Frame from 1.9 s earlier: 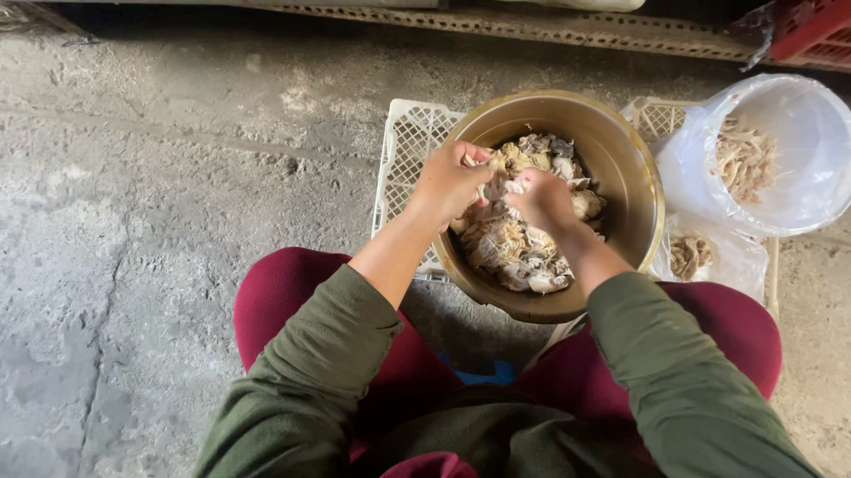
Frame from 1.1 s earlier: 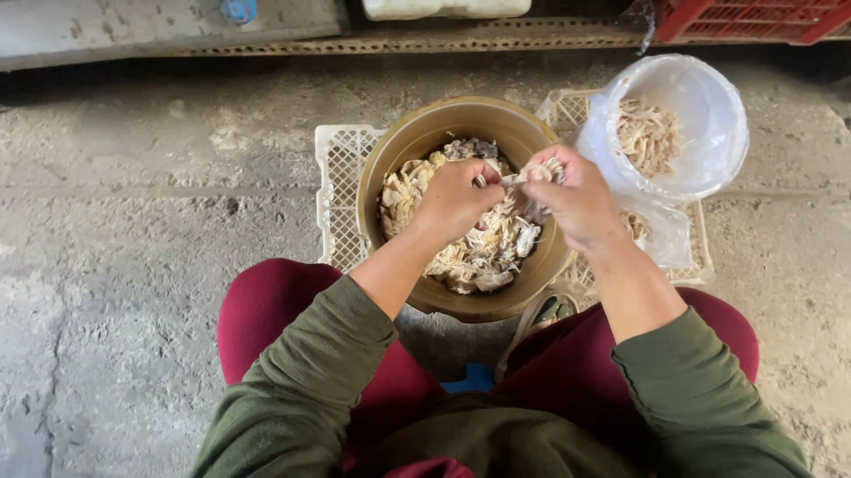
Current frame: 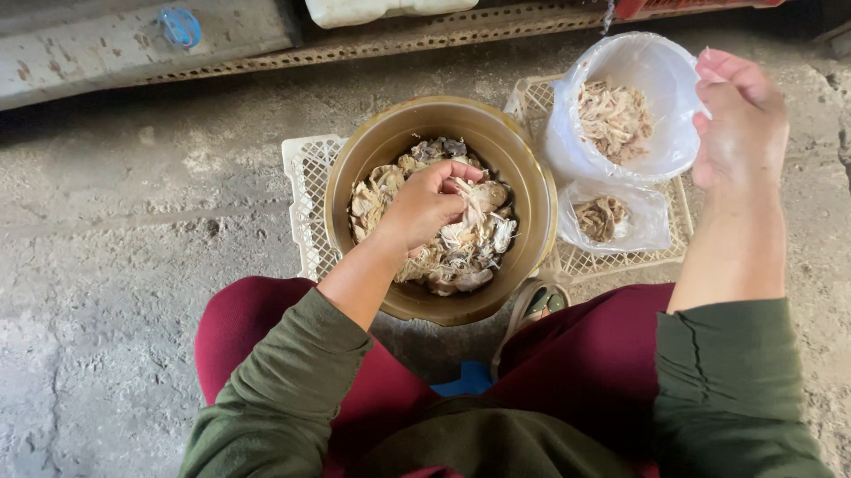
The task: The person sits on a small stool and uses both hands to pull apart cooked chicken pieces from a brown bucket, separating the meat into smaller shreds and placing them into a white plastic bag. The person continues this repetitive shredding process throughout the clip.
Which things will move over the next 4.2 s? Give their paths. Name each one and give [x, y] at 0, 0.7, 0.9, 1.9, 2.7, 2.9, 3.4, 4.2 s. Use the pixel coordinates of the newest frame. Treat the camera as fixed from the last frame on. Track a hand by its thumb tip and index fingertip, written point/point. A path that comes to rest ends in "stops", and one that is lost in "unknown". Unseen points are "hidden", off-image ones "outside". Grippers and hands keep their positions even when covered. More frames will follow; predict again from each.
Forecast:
small pale chicken strip: [467, 194] [480, 189] [481, 188] [486, 177] [484, 177] [489, 177] [490, 183] [683, 82]
left hand: [465, 205]/[476, 181] [478, 199]/[473, 187] [478, 199]/[474, 192] [480, 191]/[477, 185] [478, 186]/[480, 188] [480, 187]/[483, 192] [476, 187]/[479, 184] [446, 160]/[456, 155]
right hand: [703, 85]/[704, 63] [488, 206]/[490, 194] [494, 207]/[492, 196] [496, 193]/[498, 181] [497, 196]/[494, 181] [496, 197]/[496, 185] [511, 181]/[504, 171] [656, 94]/[694, 66]

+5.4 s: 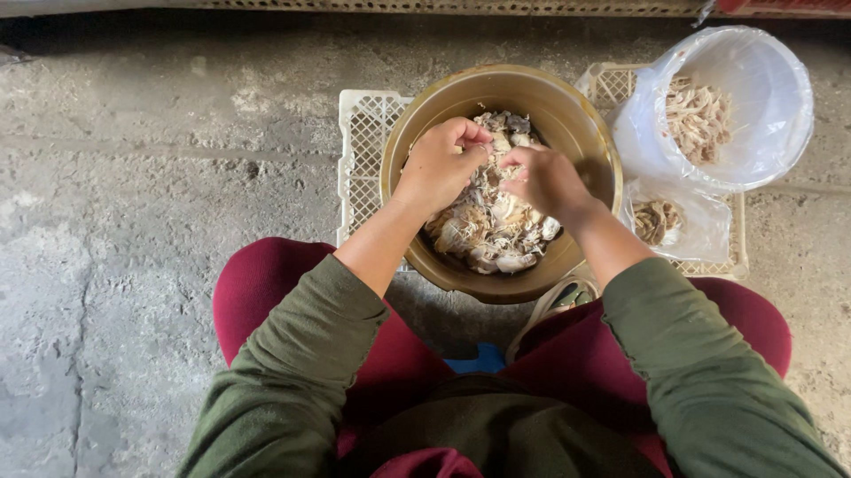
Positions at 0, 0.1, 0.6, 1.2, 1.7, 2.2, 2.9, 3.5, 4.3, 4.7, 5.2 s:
stringy beige chicken clump: hidden hidden hidden [515, 165] [524, 141] [533, 163] [568, 157] [553, 163] [550, 163] [544, 167] [543, 167]
left hand: [486, 148]/[484, 140] [479, 149]/[479, 142] [466, 150]/[462, 142] [465, 149]/[460, 145] [481, 167]/[481, 160] [505, 142]/[536, 149] [536, 183]/[545, 153] [540, 177]/[542, 155] [528, 164]/[535, 154] [530, 166]/[535, 159] [530, 174]/[530, 160]
right hand: [506, 187]/[505, 170] [490, 198]/[482, 174] [518, 142]/[514, 133] [517, 194]/[505, 154] [524, 145]/[521, 132] [557, 163]/[540, 144] [583, 154]/[572, 137] [566, 160]/[560, 149] [585, 165]/[571, 148] [566, 156]/[564, 151] [552, 173]/[550, 161]

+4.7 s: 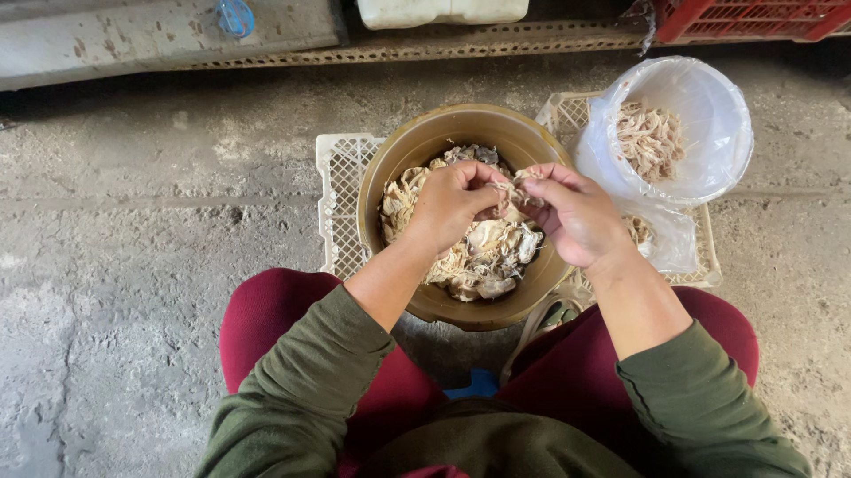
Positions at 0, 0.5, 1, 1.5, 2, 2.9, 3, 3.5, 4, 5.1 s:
stringy beige chicken clump: [513, 193] [512, 192] [518, 192] [518, 199] [528, 208] hidden hidden hidden hidden hidden
white chicken chunk: [528, 247] [528, 247] [528, 247] [528, 247] [528, 247] [528, 247] [528, 247] hidden hidden [516, 190]
left hand: [500, 192]/[504, 186] [501, 199]/[500, 187] [502, 204]/[501, 183] [505, 189]/[519, 179] [529, 194]/[540, 170] [493, 197]/[500, 172] [494, 205]/[498, 180] [481, 202]/[490, 181] [483, 203]/[482, 183] [508, 206]/[510, 187]
right hand: [532, 182]/[530, 177] [521, 197]/[518, 186] [521, 205]/[520, 189] [539, 171]/[511, 177] [539, 170]/[508, 178] [692, 139]/[694, 130] [632, 147]/[633, 139] [525, 234]/[517, 220] [529, 236]/[528, 223] [519, 209]/[523, 178]

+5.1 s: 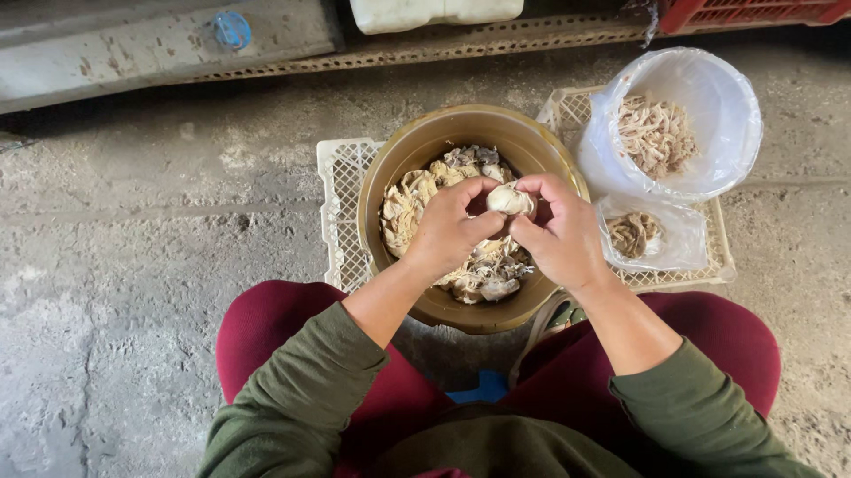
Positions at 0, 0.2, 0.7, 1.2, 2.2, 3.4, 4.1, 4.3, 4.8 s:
white chicken chunk: [509, 200] [508, 198] [486, 177] [506, 203] [510, 199] [506, 202] [500, 200] [500, 203] [508, 203]
left hand: [501, 217]/[504, 197] [498, 213]/[503, 194] [479, 185]/[478, 156] [509, 220]/[503, 202] [504, 209]/[501, 198] [501, 214]/[505, 207] [496, 211]/[497, 191] [494, 213]/[497, 191] [507, 211]/[510, 203]
right hand: [513, 219]/[517, 188] [520, 216]/[521, 190] [546, 205]/[544, 184] [512, 224]/[519, 197] [519, 225]/[523, 210] [526, 224]/[529, 218] [515, 221]/[516, 203] [517, 212]/[514, 197] [526, 212]/[520, 202]

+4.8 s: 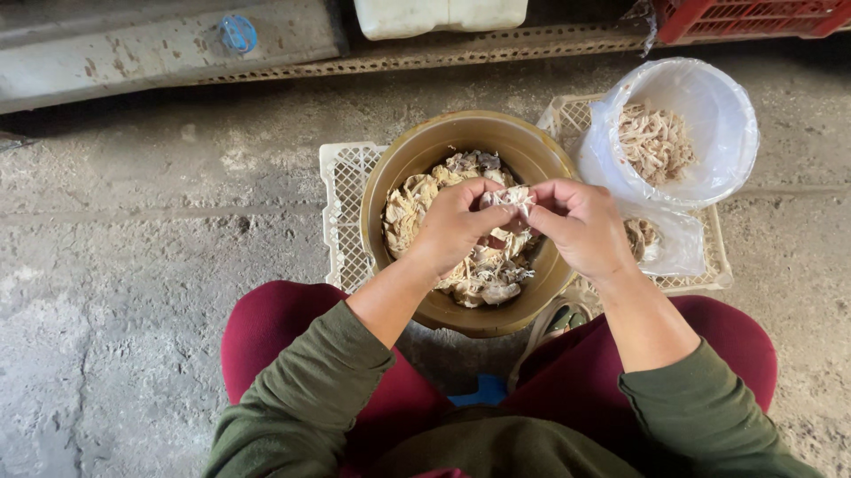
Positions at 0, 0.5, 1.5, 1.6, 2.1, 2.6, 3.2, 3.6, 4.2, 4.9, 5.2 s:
white chicken chunk: [511, 200] [512, 197] [512, 200] [516, 200] [526, 201] [522, 197] [539, 188] [521, 199] [520, 198] [528, 201] [537, 196]
left hand: [510, 209]/[512, 202] [509, 206]/[512, 200] [491, 203]/[506, 197] [494, 209]/[508, 195] [508, 212]/[506, 196] [503, 204]/[495, 191] [501, 203]/[494, 193] [513, 210]/[509, 208] [505, 209]/[510, 206] [509, 199]/[509, 205] [496, 210]/[514, 194]
right hand: [528, 210]/[522, 201] [534, 206]/[528, 198] [533, 209]/[521, 190] [531, 206]/[518, 189] [529, 220]/[528, 205] [524, 212]/[517, 208] [546, 194]/[539, 185] [530, 218]/[527, 214] [529, 199]/[517, 194] [509, 223]/[522, 209] [535, 197]/[534, 185]

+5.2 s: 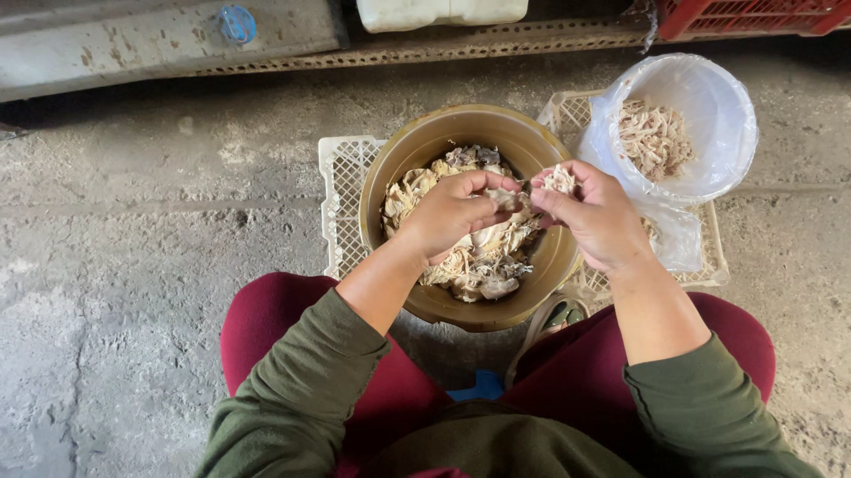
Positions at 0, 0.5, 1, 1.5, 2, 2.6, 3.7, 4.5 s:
right hand: [536, 191]/[535, 179] [525, 212]/[525, 197] [535, 191]/[534, 186] [542, 197]/[537, 189] [533, 207]/[532, 193] [536, 213]/[529, 196] [523, 213]/[520, 197] [540, 188]/[540, 177]

